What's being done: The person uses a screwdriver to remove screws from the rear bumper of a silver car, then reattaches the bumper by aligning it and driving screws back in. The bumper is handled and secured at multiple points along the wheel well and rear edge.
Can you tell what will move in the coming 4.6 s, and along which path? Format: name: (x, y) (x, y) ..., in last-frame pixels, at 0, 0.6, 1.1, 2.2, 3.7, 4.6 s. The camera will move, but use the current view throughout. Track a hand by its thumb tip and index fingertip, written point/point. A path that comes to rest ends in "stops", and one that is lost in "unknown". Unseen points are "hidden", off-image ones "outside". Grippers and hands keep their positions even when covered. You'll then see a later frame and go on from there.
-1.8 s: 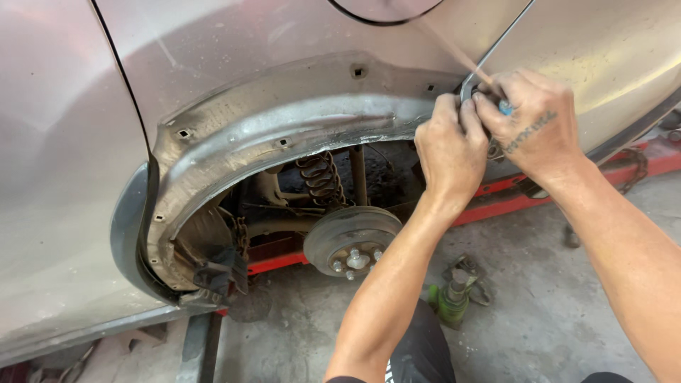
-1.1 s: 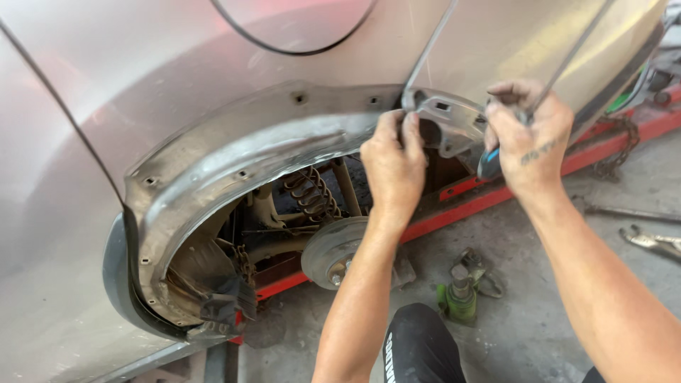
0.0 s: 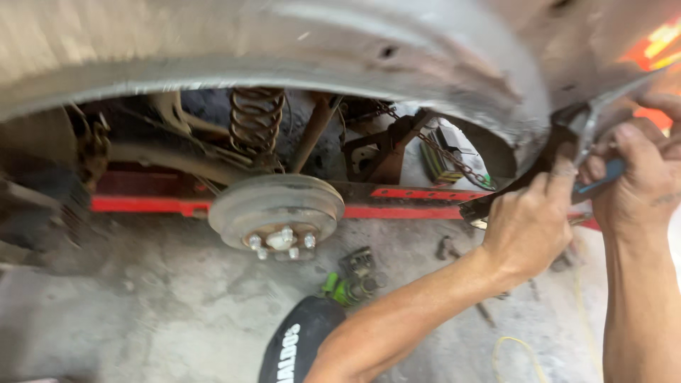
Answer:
blue-handled screwdriver: (628, 165) (666, 181) (592, 182) (505, 210) (597, 168) (588, 136)
silver rear bumper: (644, 117) (635, 123) outside (575, 143) (680, 146) outside
small dark screw: hidden hidden hidden hidden (556, 142) (563, 120)
left hand: (557, 205)/(562, 145) (572, 194)/(575, 155) (557, 169)/(547, 166) (526, 128)/(515, 128) (539, 132)/(539, 125) (543, 127)/(546, 131)
right hand: (623, 136)/(638, 113) (618, 157)/(626, 127) (560, 166)/(574, 147) (487, 180)/(506, 169) (570, 156)/(566, 144) (562, 133)/(581, 126)

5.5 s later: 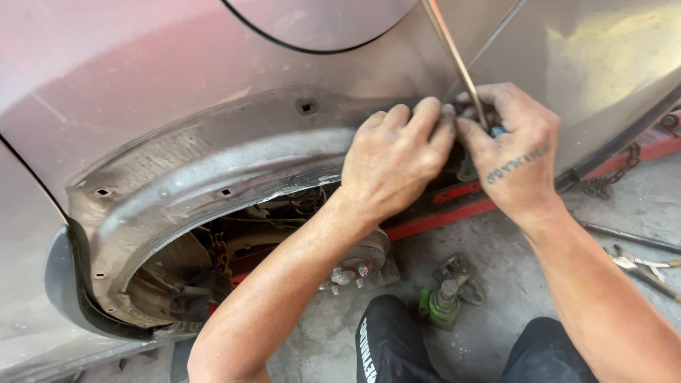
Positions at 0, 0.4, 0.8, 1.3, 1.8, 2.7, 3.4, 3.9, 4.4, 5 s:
blue-handled screwdriver: (479, 106) (651, 252) (533, 255) (500, 264) (489, 255) (489, 259) (484, 280) outside outside (510, 327)
silver rear bumper: (596, 74) (579, 99) (664, 30) (599, 92) (577, 95) (574, 93) (568, 85) (564, 41) (542, 75) (512, 99)
small dark screw: (455, 107) (447, 114) (446, 112) (440, 114) (437, 121) (440, 124) (441, 126) (435, 150) (429, 167) (412, 180)
left hand: (433, 140)/(443, 105) (429, 137)/(435, 117) (425, 136)/(442, 104) (424, 139)/(434, 112) (407, 144)/(431, 115) (415, 135)/(430, 119) (423, 136)/(433, 114) (426, 148)/(422, 149) (408, 180)/(419, 163) (437, 213)/(455, 223)
right hand: (466, 125)/(474, 112) (583, 247)/(570, 185) (519, 294)/(543, 259) (509, 315)/(517, 304) (499, 300)/(515, 263) (509, 315)/(518, 273) (508, 329)/(505, 289) outside outside outside

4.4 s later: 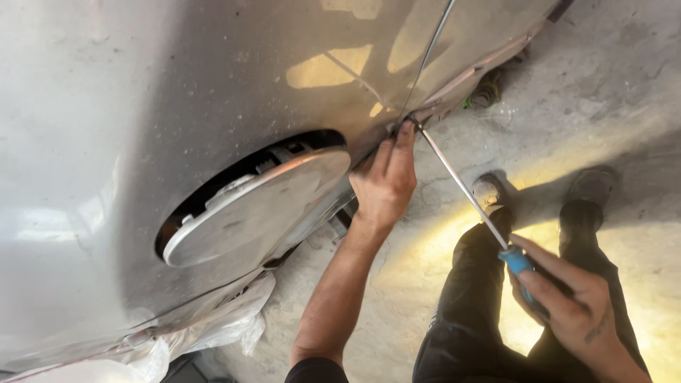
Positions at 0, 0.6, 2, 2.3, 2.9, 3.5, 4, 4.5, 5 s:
blue-handled screwdriver: (496, 234) (496, 221) (492, 201) (492, 202) (492, 199) (497, 203) (481, 202) (478, 196) (477, 197)
silver rear bumper: (484, 37) (458, 93) stops
small dark screw: (414, 121) (405, 119) (404, 103) (406, 110) (399, 110) (406, 120) (399, 112) (398, 112) (406, 120)
left hand: (403, 144)/(405, 126) (435, 150)/(452, 150) (468, 169)/(487, 172) (463, 164)/(477, 161) (389, 124)/(405, 132) (420, 137)/(434, 144) (462, 175)/(475, 179) (454, 165)/(464, 162) (443, 159)/(453, 156)
right hand: (526, 275)/(516, 240) (528, 280)/(540, 235) (539, 245)/(527, 225) (551, 256)/(528, 252) (545, 247)/(539, 220) (530, 249)/(537, 227) (556, 246)/(535, 243) (526, 252)/(507, 234) (540, 237)/(502, 248)

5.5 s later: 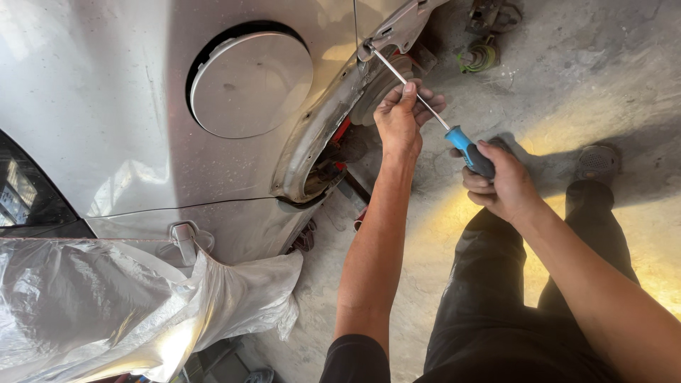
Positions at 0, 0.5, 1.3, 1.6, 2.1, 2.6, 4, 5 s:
blue-handled screwdriver: (438, 118) (441, 117) (445, 108) (445, 101) (445, 99) (443, 104) (440, 116) (431, 116)
small dark screw: (370, 46) (369, 44) (376, 38) (381, 31) (379, 26) (378, 36) (373, 45) (371, 45)
left hand: (410, 84)/(418, 84) (420, 86)/(432, 90) (425, 76)/(435, 75) (421, 68)/(433, 70) (415, 67)/(427, 67) (427, 72)/(440, 74) (411, 82)/(418, 82) (401, 76)/(409, 77)
right hand: (473, 144)/(449, 153) (484, 139)/(471, 139) (471, 133)/(451, 142) (485, 129)/(477, 133) (473, 117)/(461, 131) (477, 123)/(466, 123) (481, 160)/(491, 151) (470, 151)/(456, 148)

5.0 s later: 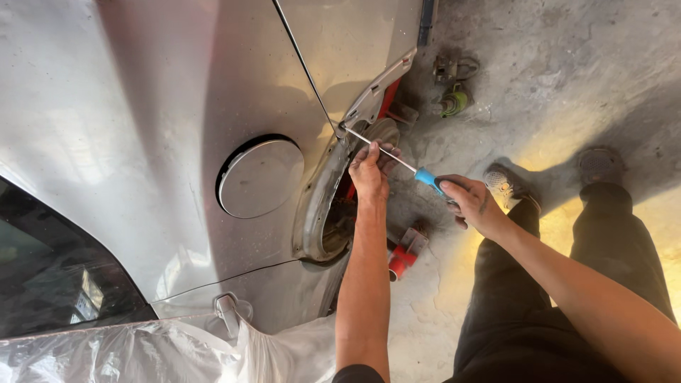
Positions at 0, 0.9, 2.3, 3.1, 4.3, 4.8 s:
blue-handled screwdriver: (406, 166) (413, 152) outside outside hidden hidden
left hand: (374, 142)/(381, 140) (379, 129)/(385, 124) (324, 112)/(340, 118) outside unknown
right hand: (444, 186)/(436, 186) (443, 169)/(439, 168) outside outside unknown

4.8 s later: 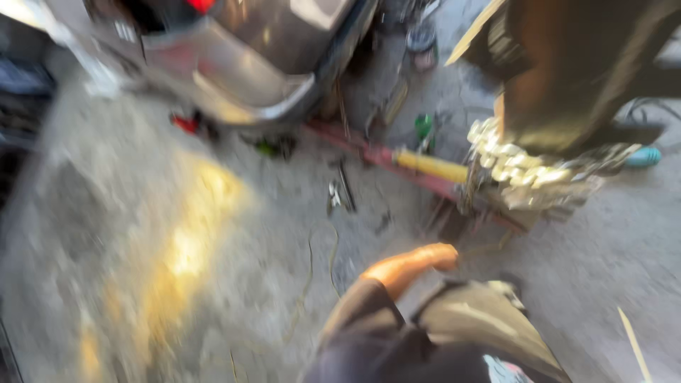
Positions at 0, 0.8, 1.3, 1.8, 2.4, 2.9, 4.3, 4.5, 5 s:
silver rear bumper: (239, 90) (239, 90) (239, 90) (239, 90) (239, 90) (239, 90) outside outside outside
left hand: (462, 271)/(459, 272) (580, 209)/(568, 203) (643, 118)/(640, 118) (664, 56)/(654, 59) outside outside outside outside outside

